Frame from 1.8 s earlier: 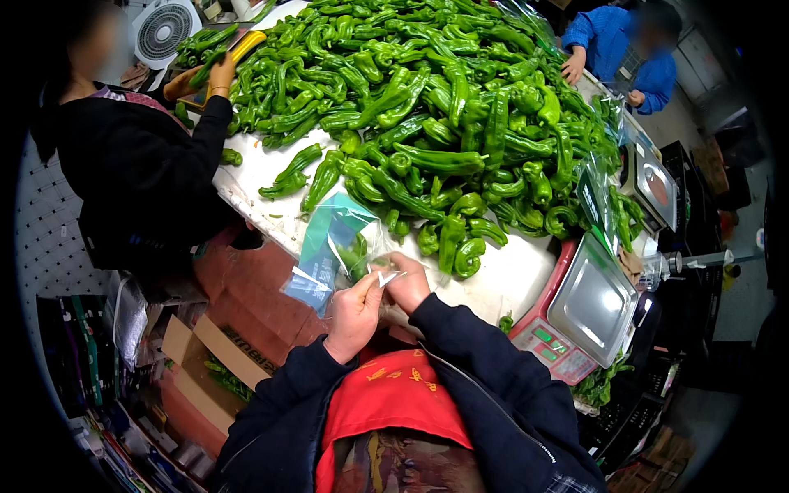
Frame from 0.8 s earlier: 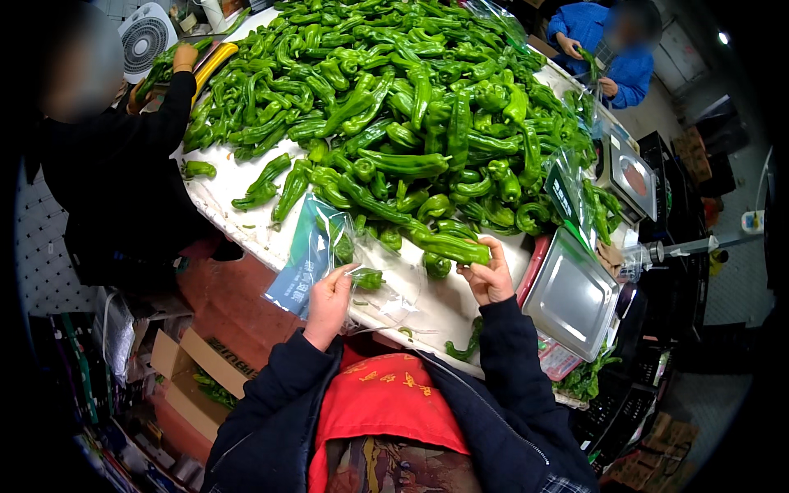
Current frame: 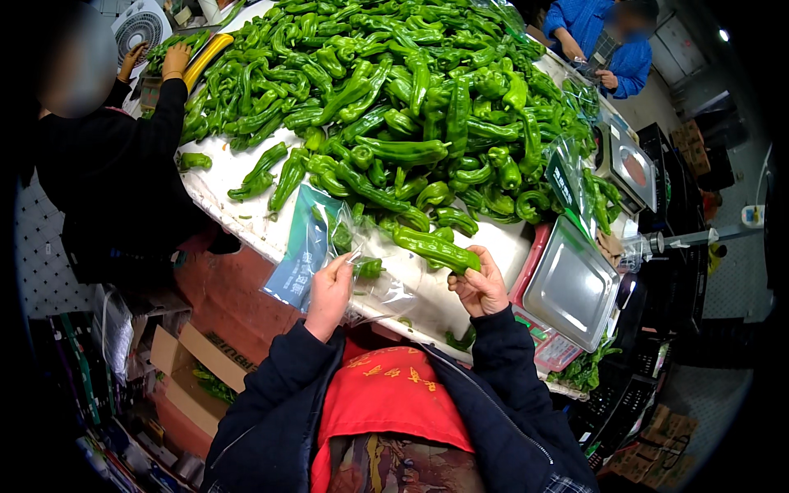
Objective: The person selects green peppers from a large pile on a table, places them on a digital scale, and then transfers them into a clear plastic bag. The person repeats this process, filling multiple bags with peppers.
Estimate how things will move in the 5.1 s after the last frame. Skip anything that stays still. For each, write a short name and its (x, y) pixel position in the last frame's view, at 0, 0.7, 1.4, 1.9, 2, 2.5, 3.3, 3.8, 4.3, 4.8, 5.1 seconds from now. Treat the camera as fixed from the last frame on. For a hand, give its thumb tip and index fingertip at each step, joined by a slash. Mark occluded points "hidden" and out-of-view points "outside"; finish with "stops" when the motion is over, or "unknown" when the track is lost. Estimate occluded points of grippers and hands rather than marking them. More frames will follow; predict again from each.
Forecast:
clear plastic bag with blue-green print: (320, 250) (308, 254) (330, 235) (322, 250) (319, 250) (320, 248) (321, 255) (323, 250) (321, 255) (320, 239) (318, 232)
light green pepper: (438, 249) (384, 276) (147, 391) hidden hidden hidden hidden hidden hidden hidden hidden
small curved green pepper: (456, 219) (456, 219) (456, 219) (456, 219) (456, 219) (450, 225) (383, 291) (353, 263) (320, 267) (304, 268) (301, 255)
left hand: (347, 261)/(358, 255) (338, 258)/(348, 256) (377, 258)/(381, 247) (361, 267)/(365, 257) (359, 268)/(363, 257) (356, 265)/(360, 255) (376, 270)/(377, 258) (379, 277)/(382, 263) (369, 283)/(370, 268) (354, 257)/(358, 247) (349, 239)/(355, 235)
right hand: (469, 274)/(466, 252) (415, 285)/(410, 269) (211, 371)/(186, 331) (410, 268)/(404, 269) (446, 252)/(441, 253) (457, 239)/(461, 220) (384, 309)/(385, 280) (372, 294)/(371, 282) (337, 279)/(327, 249) (428, 169)/(421, 147) (432, 191)/(437, 178)

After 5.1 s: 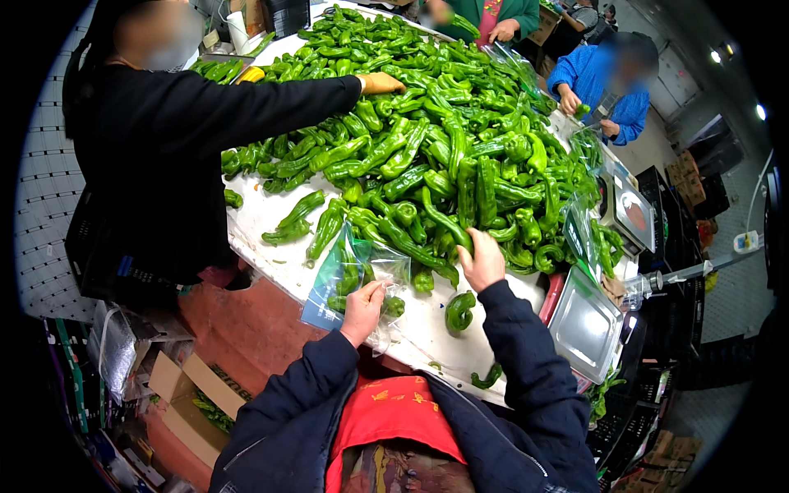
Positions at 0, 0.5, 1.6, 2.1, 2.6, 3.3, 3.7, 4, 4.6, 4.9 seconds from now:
clear plastic bag with blue-green print: (354, 281) (353, 282) (375, 281) (386, 282) (403, 283) (356, 283) stops
small curved green pepper: (338, 303) (340, 303) (358, 301) hidden hidden (329, 302) (330, 303) (329, 303) (335, 306) hidden
long ridged green pepper: (446, 222) (456, 296) (374, 288) (385, 305) (394, 311) (336, 287) (334, 288) (331, 287) (340, 292) (336, 295)
long slender green pepper: (414, 249) (414, 249) (414, 249) (414, 249) (414, 249) (412, 254) (450, 264) (458, 301) (367, 270) (368, 264)
left hand: (384, 289)/(388, 286) (385, 284)/(390, 284) (401, 298)/(402, 291) (373, 289)/(377, 281) (379, 286)/(393, 291) (392, 292)/(398, 293) (388, 284)/(397, 289) (384, 277)/(395, 281) (407, 295)/(409, 291) (391, 287)/(393, 287)
right hand: (463, 246)/(468, 235) (487, 309)/(465, 312) (427, 310)/(418, 288) (420, 308)/(411, 302) (477, 272)/(469, 268) (417, 237)/(418, 198) (479, 260)/(483, 242) (491, 298)/(491, 286) (388, 286)/(378, 278) (400, 291)/(397, 286)

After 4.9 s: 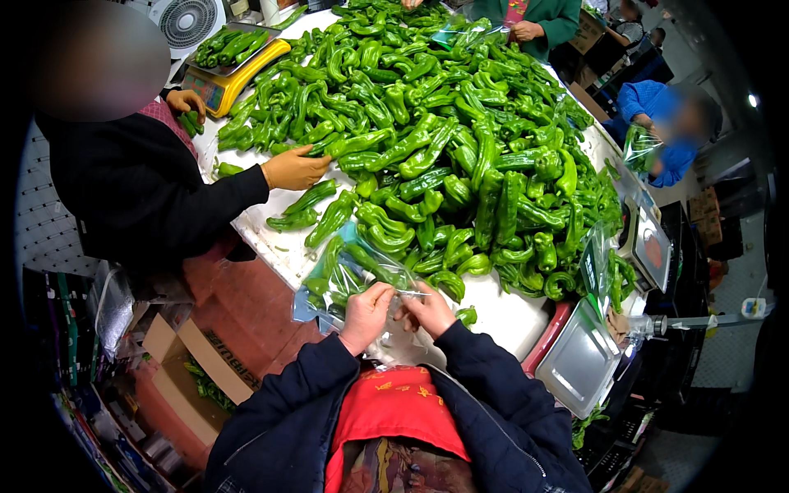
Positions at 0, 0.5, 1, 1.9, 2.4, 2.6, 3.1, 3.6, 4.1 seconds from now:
long slender green pepper: (372, 265) (364, 261) (363, 263) (377, 267) (375, 262) (375, 265) (376, 267) (377, 268) (386, 276)
large wide green pepper: (383, 230) (377, 220) (408, 241) (468, 283) (458, 306) (451, 311) (434, 315) (436, 330) (374, 288)
left hand: (392, 293)/(395, 293) (399, 294)/(399, 294) (401, 297)/(404, 291) (398, 289)/(397, 290) (396, 287)/(396, 291) (396, 287)/(396, 292) (405, 300)/(406, 288) (399, 302)/(407, 292) (423, 313)/(422, 309)
right hand: (402, 297)/(400, 290) (390, 233)/(389, 224) (370, 216)/(373, 208) (489, 312)/(494, 298) (485, 330)/(481, 312) (484, 333)/(471, 315) (456, 343)/(459, 326) (460, 347)/(464, 328) (405, 304)/(400, 304)

